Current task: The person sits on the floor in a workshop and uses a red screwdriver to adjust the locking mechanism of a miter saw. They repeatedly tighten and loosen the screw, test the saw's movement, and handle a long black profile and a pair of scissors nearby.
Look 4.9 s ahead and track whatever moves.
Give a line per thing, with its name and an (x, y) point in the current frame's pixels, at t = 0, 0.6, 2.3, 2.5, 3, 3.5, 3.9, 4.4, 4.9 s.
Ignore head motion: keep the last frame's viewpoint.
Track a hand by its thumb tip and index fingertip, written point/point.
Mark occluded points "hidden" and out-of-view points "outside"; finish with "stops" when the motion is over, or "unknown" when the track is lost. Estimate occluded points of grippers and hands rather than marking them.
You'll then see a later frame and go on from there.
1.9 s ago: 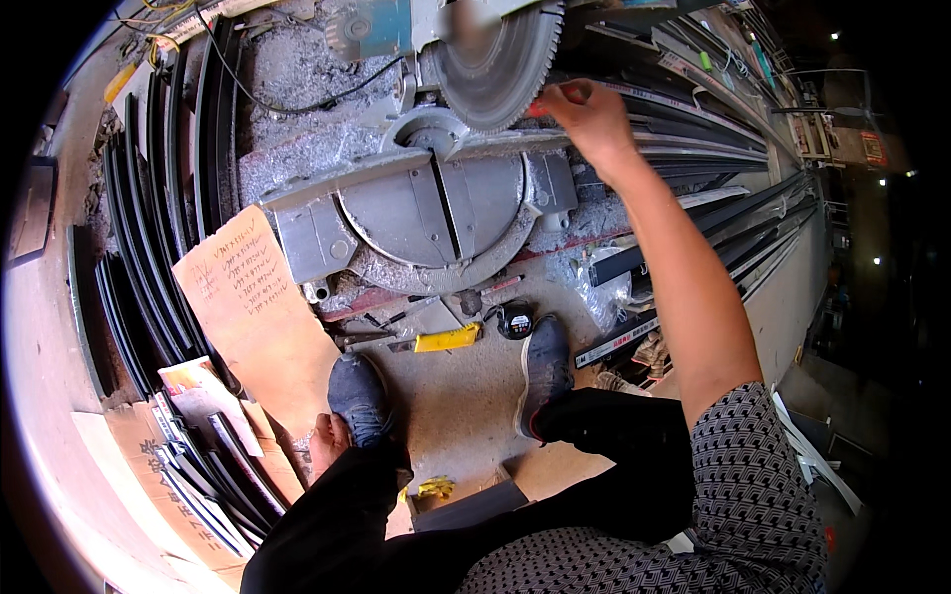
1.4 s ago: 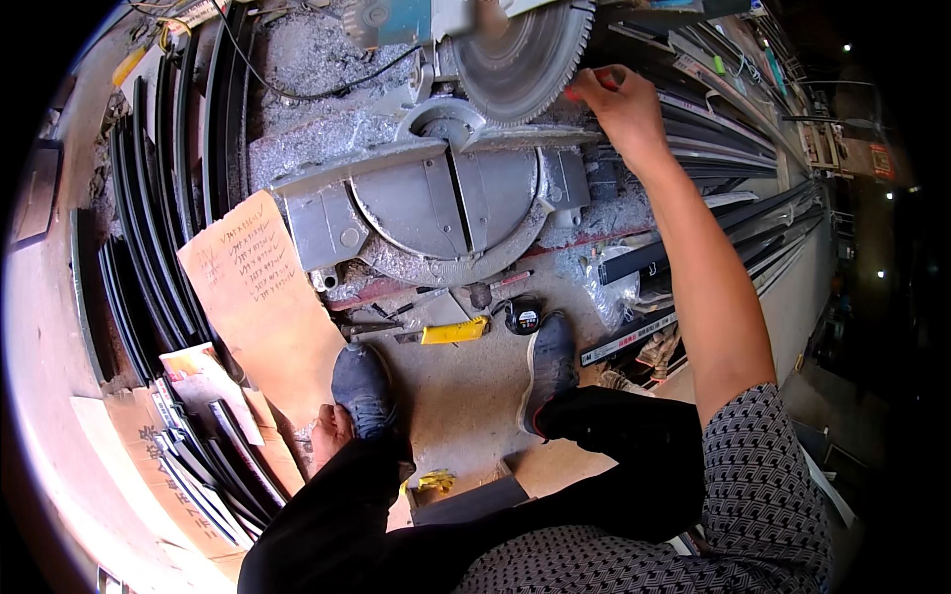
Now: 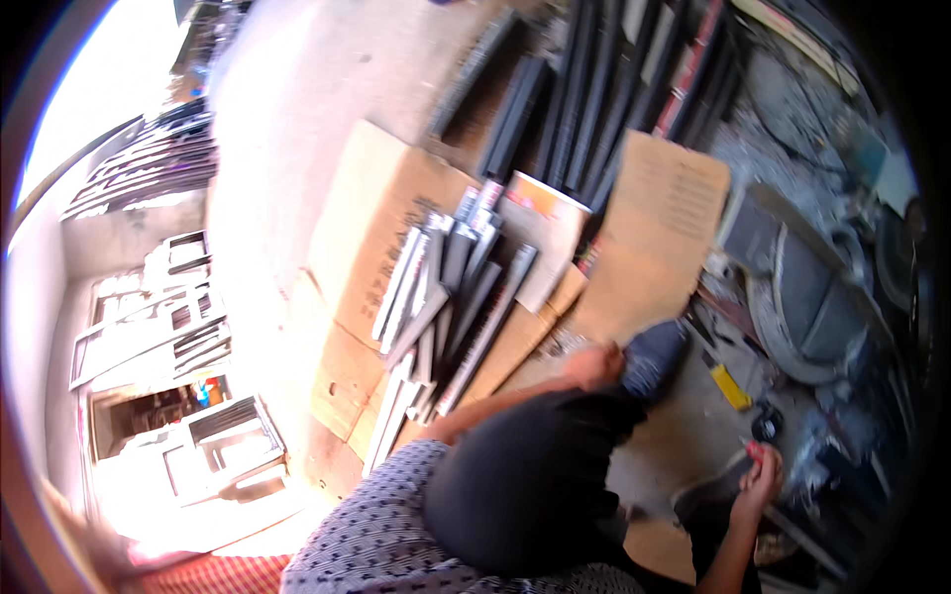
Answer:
red-handled screwdriver: (753, 451) (737, 465) (717, 428) stops
left hand: (621, 356)/(609, 356) (633, 352)/(620, 350) (619, 298)/(615, 291) (649, 251)/(646, 232) (735, 198)/(727, 154) (761, 184)/(750, 169) stops
right hand: (771, 448)/(764, 447) (751, 445)/(749, 447) (779, 378)/(761, 376) (777, 375)/(754, 377) (776, 379)/(751, 380) (765, 375)/(745, 375) stops

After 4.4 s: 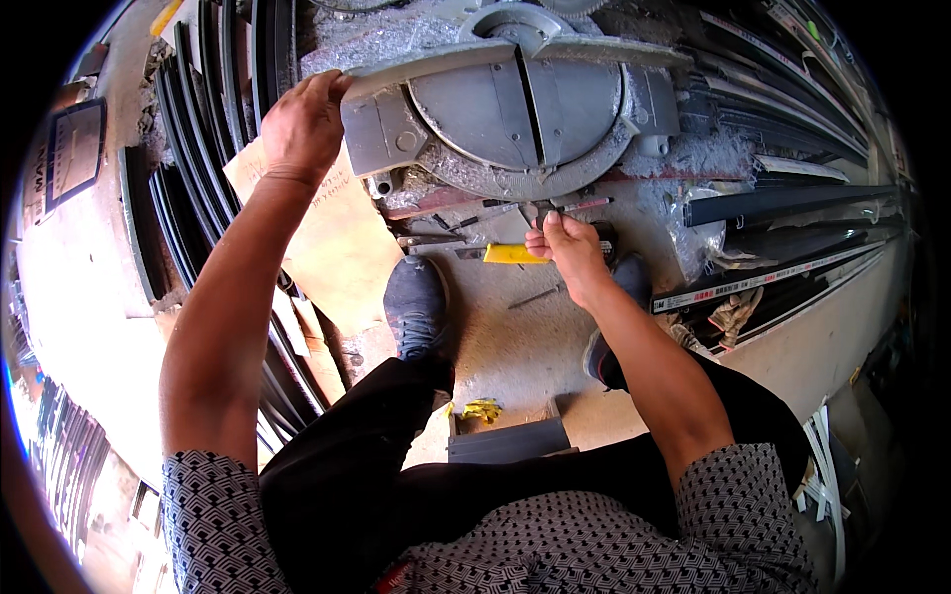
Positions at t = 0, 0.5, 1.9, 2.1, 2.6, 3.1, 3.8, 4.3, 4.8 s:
left hand: (346, 80)/(337, 76) (345, 80)/(338, 76) (395, 162)/(358, 59) stops
right hand: (547, 211)/(533, 231) (547, 213)/(530, 232) (525, 227)/(546, 235) (526, 229)/(551, 238) (526, 233)/(548, 240) (545, 217)/(530, 233) (539, 222)/(532, 237) (504, 226)/(493, 238) (492, 222)/(479, 233)

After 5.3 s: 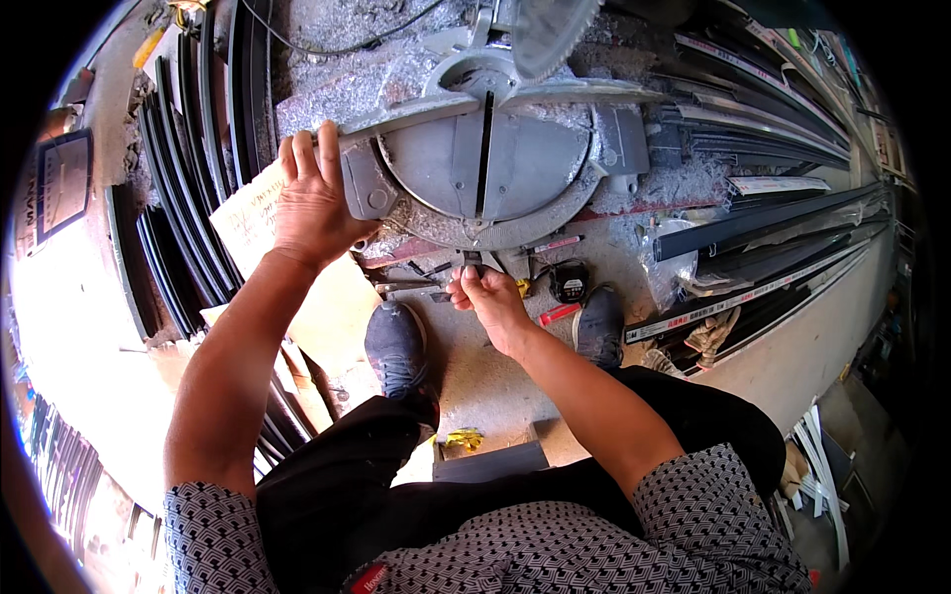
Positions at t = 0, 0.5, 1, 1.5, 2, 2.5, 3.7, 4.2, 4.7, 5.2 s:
miter saw with swivelling table: (484, 153) (482, 154) (481, 154) (481, 148) (484, 146) (484, 150) (466, 151) (460, 154) (459, 157) (453, 151)
right hand: (463, 267)/(453, 280) (441, 264)/(430, 277) (428, 260)/(414, 268) (430, 261)/(419, 273) (445, 262)/(432, 275) (420, 257)/(409, 271) (408, 255)/(399, 271) (422, 264)/(414, 280) (402, 257)/(395, 274) (402, 258)/(397, 280)

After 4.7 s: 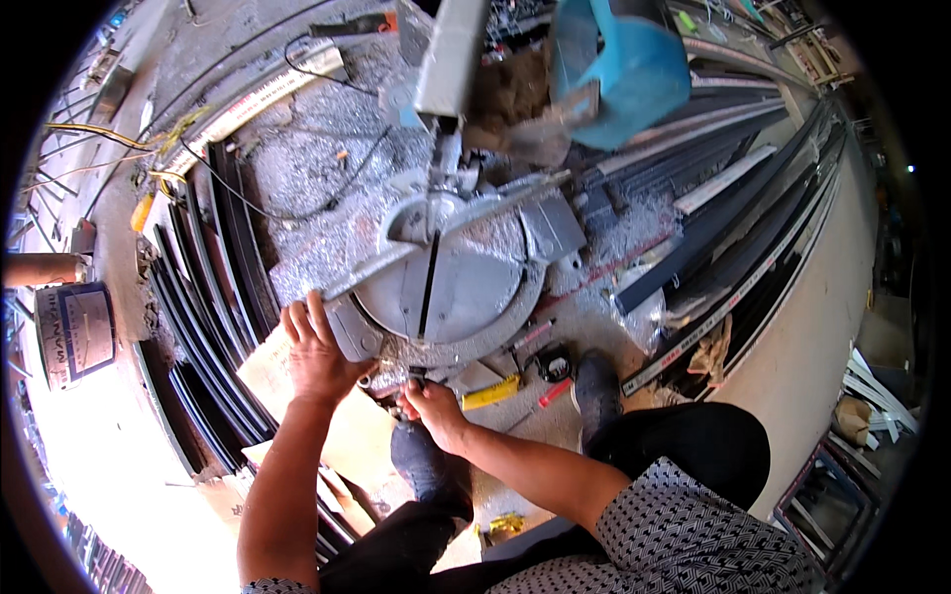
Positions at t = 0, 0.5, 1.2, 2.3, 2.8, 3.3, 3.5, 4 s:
left hand: (366, 363)/(313, 291) (365, 365)/(310, 293) (368, 364)/(308, 293) (352, 372)/(300, 301) (358, 378)/(303, 306) (369, 390)/(293, 317) (365, 385)/(300, 312) (363, 359)/(309, 288)
right hand: (404, 381)/(402, 396) (405, 382)/(405, 401) (446, 388)/(458, 402) (466, 93)/(469, 106) (481, 70)/(468, 81) (439, 51)/(430, 72) (464, 62)/(465, 74) (626, 202)/(617, 205)

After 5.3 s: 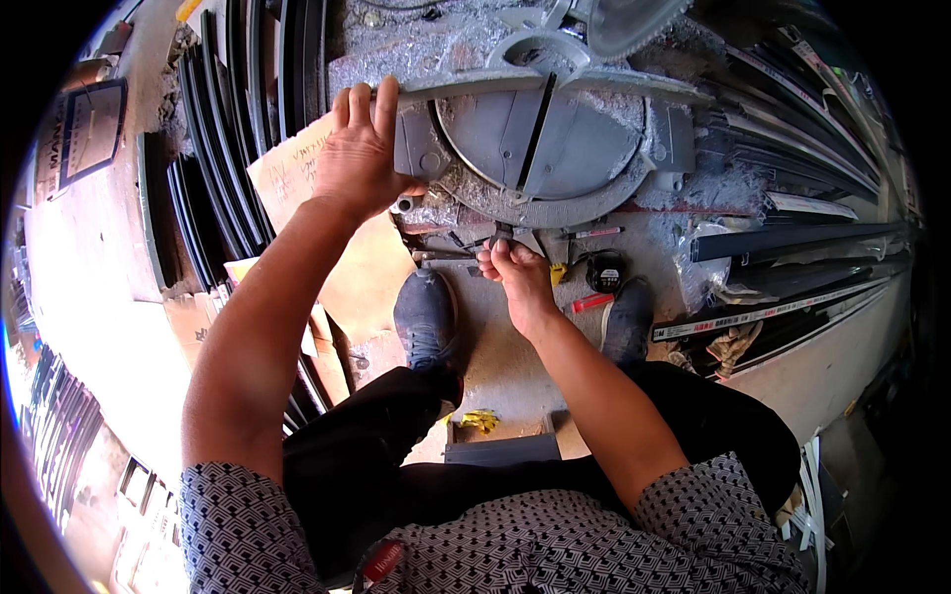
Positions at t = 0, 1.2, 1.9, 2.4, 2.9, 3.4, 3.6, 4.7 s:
right hand: (494, 240)/(484, 253) (484, 238)/(472, 245) (477, 226)/(494, 192) (446, 237)/(470, 176) (443, 238)/(460, 180) (446, 253)/(458, 191) (447, 247)/(459, 187) (461, 258)/(468, 195)

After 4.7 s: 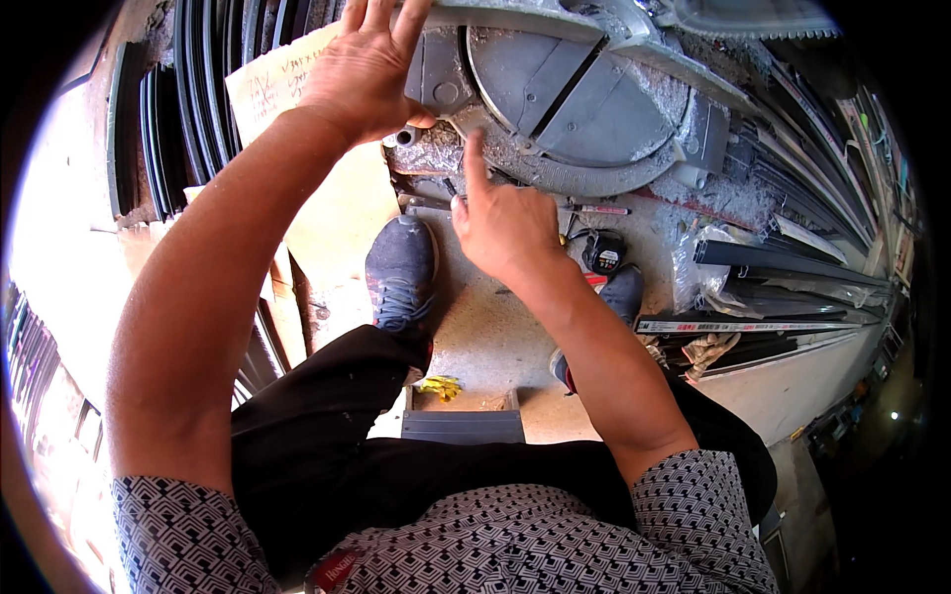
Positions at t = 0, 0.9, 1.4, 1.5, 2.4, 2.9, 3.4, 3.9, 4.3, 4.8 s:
right hand: (456, 210)/(476, 141) (466, 209)/(475, 144) (476, 209)/(480, 146) (470, 212)/(472, 159) (501, 192)/(480, 210) (494, 189)/(474, 204) (491, 188)/(470, 206) (471, 178)/(455, 193) (463, 171)/(446, 185) (496, 193)/(479, 210)

